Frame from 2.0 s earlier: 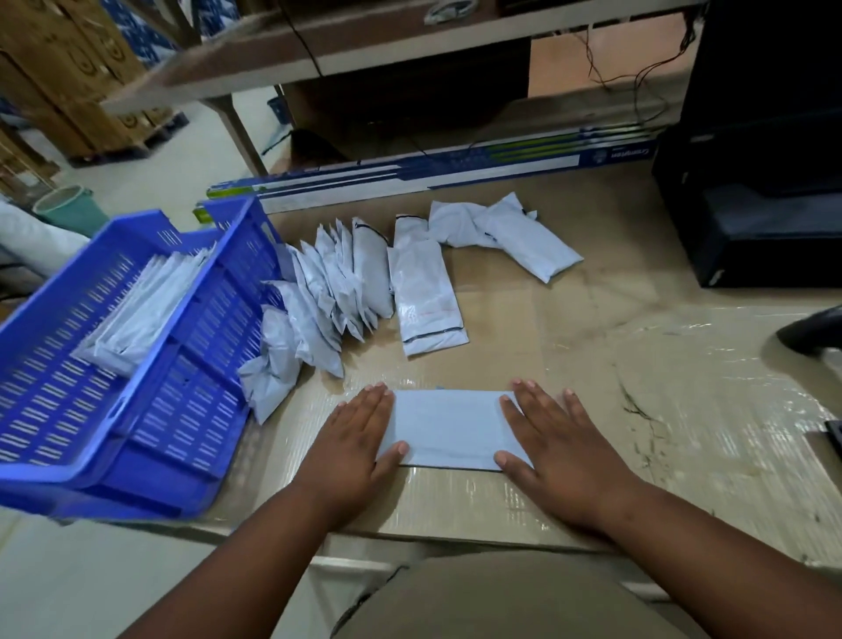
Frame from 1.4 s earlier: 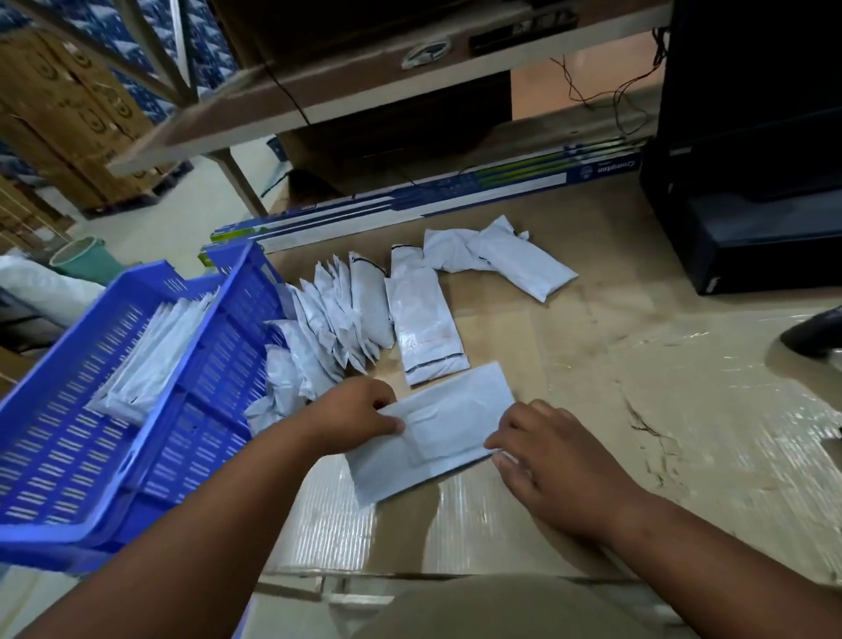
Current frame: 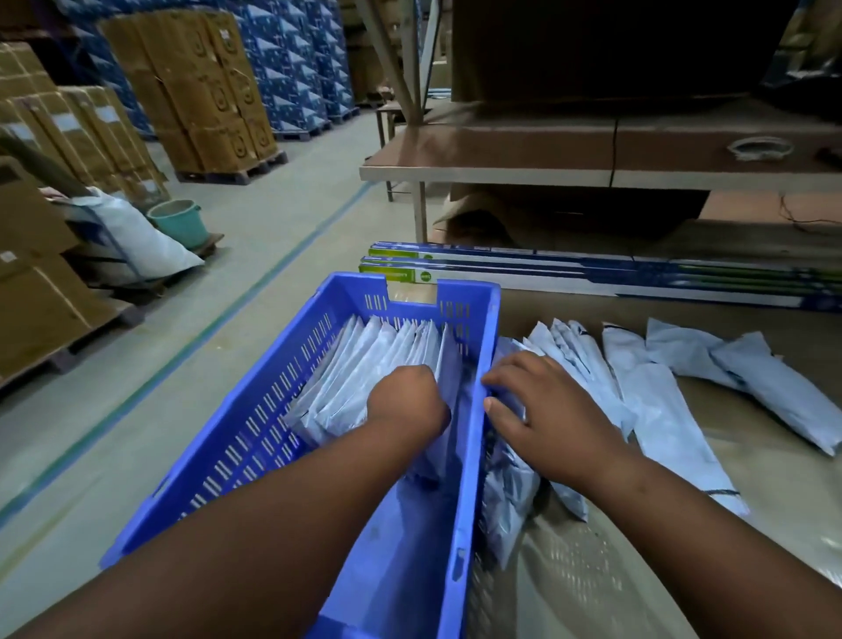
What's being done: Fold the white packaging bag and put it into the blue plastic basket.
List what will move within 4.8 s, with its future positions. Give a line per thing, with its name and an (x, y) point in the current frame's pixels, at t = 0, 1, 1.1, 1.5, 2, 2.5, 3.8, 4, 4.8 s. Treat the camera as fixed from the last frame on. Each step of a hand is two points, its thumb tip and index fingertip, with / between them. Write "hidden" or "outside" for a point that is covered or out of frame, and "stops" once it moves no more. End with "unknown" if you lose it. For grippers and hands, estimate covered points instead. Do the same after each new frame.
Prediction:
white packaging bag: (678, 435) (678, 435) (663, 416) (657, 429) (728, 606) (694, 588) (711, 595) (709, 589) (698, 589)
left hand: (431, 404)/(425, 399) (648, 399)/(617, 402) (669, 420)/(636, 422) (665, 483)/(645, 492) (739, 594)/(726, 548) (658, 544)/(645, 522) (720, 594)/(697, 531) (724, 608)/(700, 537) (784, 638)/(754, 559)
right hand: (490, 400)/(485, 384) (654, 447)/(647, 437) (669, 474)/(680, 457) (698, 499)/(692, 474) outside outside (732, 592)/(703, 532) (740, 597)/(715, 541) (827, 602)/(792, 544)

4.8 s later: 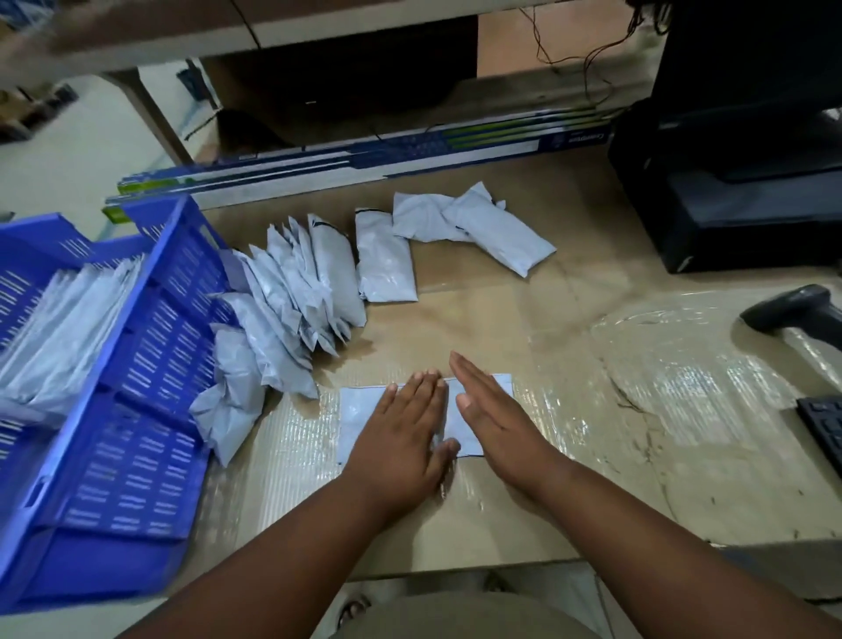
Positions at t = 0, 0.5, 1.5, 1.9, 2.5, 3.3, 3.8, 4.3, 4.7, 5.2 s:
white packaging bag: (426, 419) (432, 421) (436, 423) (436, 423) (429, 421) (462, 409) (457, 394) (300, 303) outside (144, 330)
left hand: (450, 434)/(439, 382) (451, 439)/(438, 382) (415, 482)/(385, 395) (389, 472)/(364, 401) (370, 439)/(358, 391) (417, 423)/(393, 365) (448, 405)/(432, 370) (294, 294)/(275, 290) outside (138, 312)/(116, 309)
right hand: (459, 397)/(453, 361) (479, 437)/(479, 378) (438, 473)/(421, 403) (390, 476)/(382, 412) (452, 453)/(459, 397) (507, 430)/(511, 371) (509, 465)/(523, 422) (358, 367)/(371, 355) (109, 270)/(148, 271) (151, 287)/(176, 302)

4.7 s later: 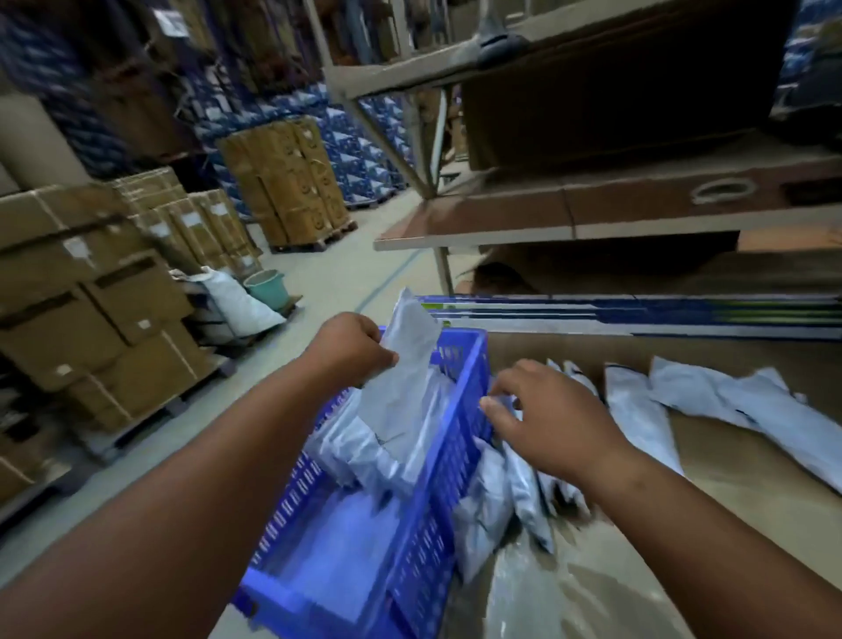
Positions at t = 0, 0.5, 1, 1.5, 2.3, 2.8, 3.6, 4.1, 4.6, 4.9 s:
white packaging bag: (401, 375) (436, 432) (426, 443) hidden hidden hidden hidden hidden hidden hidden
white packaging bag: (642, 419) (642, 419) (642, 419) (642, 419) (646, 409) (756, 609) outside outside outside outside
left hand: (391, 358)/(376, 361) (429, 413)/(417, 407) (438, 388)/(423, 390) (551, 407)/(528, 410) (610, 513)/(591, 527) (645, 510)/(633, 522) outside/(646, 626) outside/(639, 616) outside/(696, 608) outside/(712, 618)
right hand: (482, 400)/(499, 404) (476, 409)/(488, 425) (515, 439)/(534, 456) (635, 488)/(648, 502) (664, 462)/(655, 448) outside outside/(673, 623) outside/(699, 590) outside/(739, 608) outside/(736, 607)

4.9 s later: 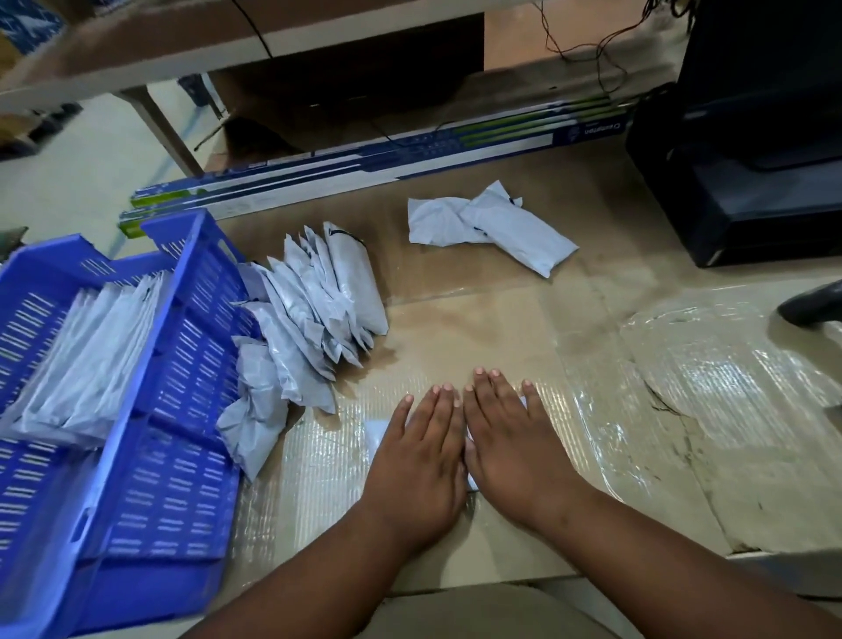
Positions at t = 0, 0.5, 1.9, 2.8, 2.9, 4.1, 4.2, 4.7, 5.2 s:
white packaging bag: (454, 451) (455, 448) (468, 443) (451, 441) (449, 440) (442, 427) (442, 428) (445, 421) (412, 423)
left hand: (457, 456)/(456, 406) (457, 458)/(455, 404) (414, 516)/(395, 445) (469, 495)/(448, 425) (456, 477)/(446, 419) (464, 463)/(457, 412) (455, 465)/(439, 414) (444, 463)/(397, 400) (439, 438)/(404, 430)
right hand: (469, 437)/(474, 390) (465, 411)/(467, 373) (420, 512)/(415, 438) (501, 464)/(476, 417) (499, 444)/(479, 400) (459, 477)/(455, 409) (465, 474)/(464, 409) (526, 455)/(520, 391) (508, 460)/(508, 464)

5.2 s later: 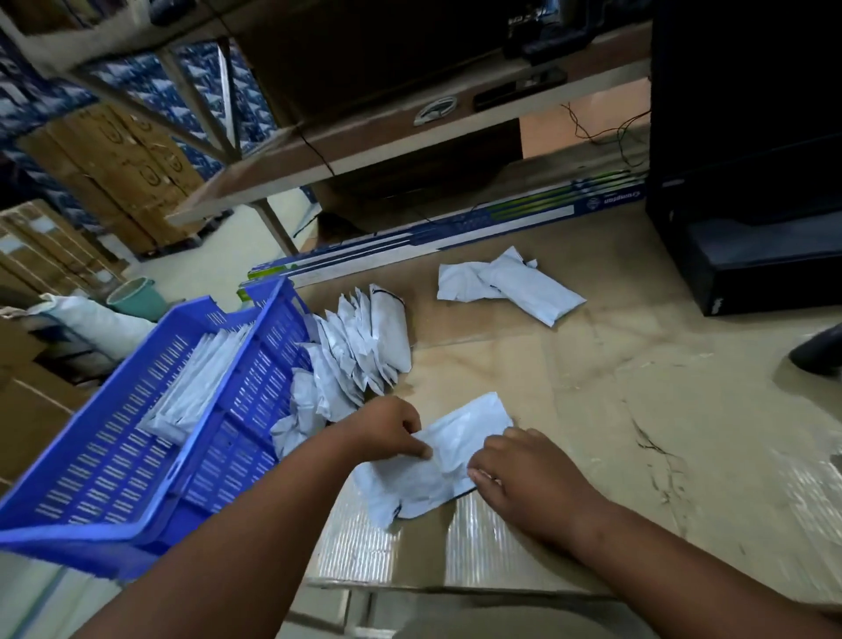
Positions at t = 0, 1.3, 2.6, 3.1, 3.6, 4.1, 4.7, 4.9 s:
white packaging bag: (434, 458) (169, 472) (152, 470) (143, 472) stops
white packaging bag: (531, 287) (531, 287) (531, 287) (531, 287) (531, 287) (521, 283) (436, 424) (423, 469)
left hand: (431, 455)/(401, 442) (90, 472)/(65, 480) (63, 455)/(76, 446) (259, 338)/(237, 338) (482, 334)/(469, 321) (479, 325)/(468, 324) (391, 384)/(377, 377) (391, 444)/(384, 436)
right hand: (475, 469)/(484, 479) (142, 412)/(141, 418) (129, 406)/(123, 408) (292, 325)/(293, 325) (514, 333)/(517, 323) (539, 314)/(537, 290) (457, 413)/(449, 400) (438, 451)/(434, 442)

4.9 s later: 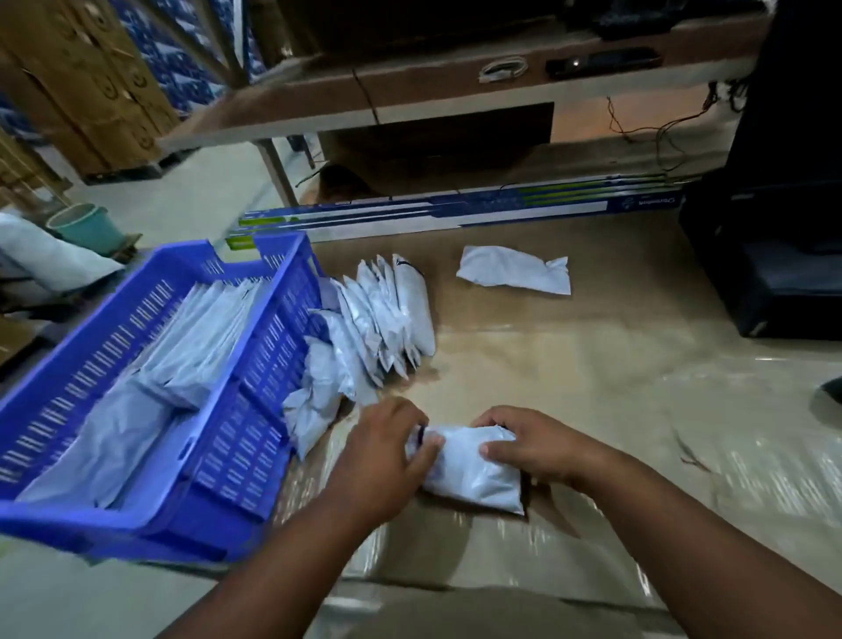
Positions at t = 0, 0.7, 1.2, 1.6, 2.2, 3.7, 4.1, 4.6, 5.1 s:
white packaging bag: (463, 465) (470, 468) (473, 462) (479, 452) (473, 448) (467, 459) (475, 456) (476, 450) (475, 459)
left hand: (436, 438)/(425, 427) (436, 497)/(437, 492) (457, 482)/(467, 452) (484, 489)/(474, 423) (474, 479)/(474, 426) (442, 499)/(448, 441) (477, 516)/(466, 441) (469, 478)/(473, 428) (439, 485)/(425, 424)
right hand: (485, 448)/(476, 438) (524, 506)/(519, 501) (493, 446)/(502, 410) (489, 449)/(496, 413) (482, 458)/(487, 421) (445, 491)/(445, 441) (492, 495)/(503, 441) (473, 466)/(478, 424) (523, 483)/(538, 430)

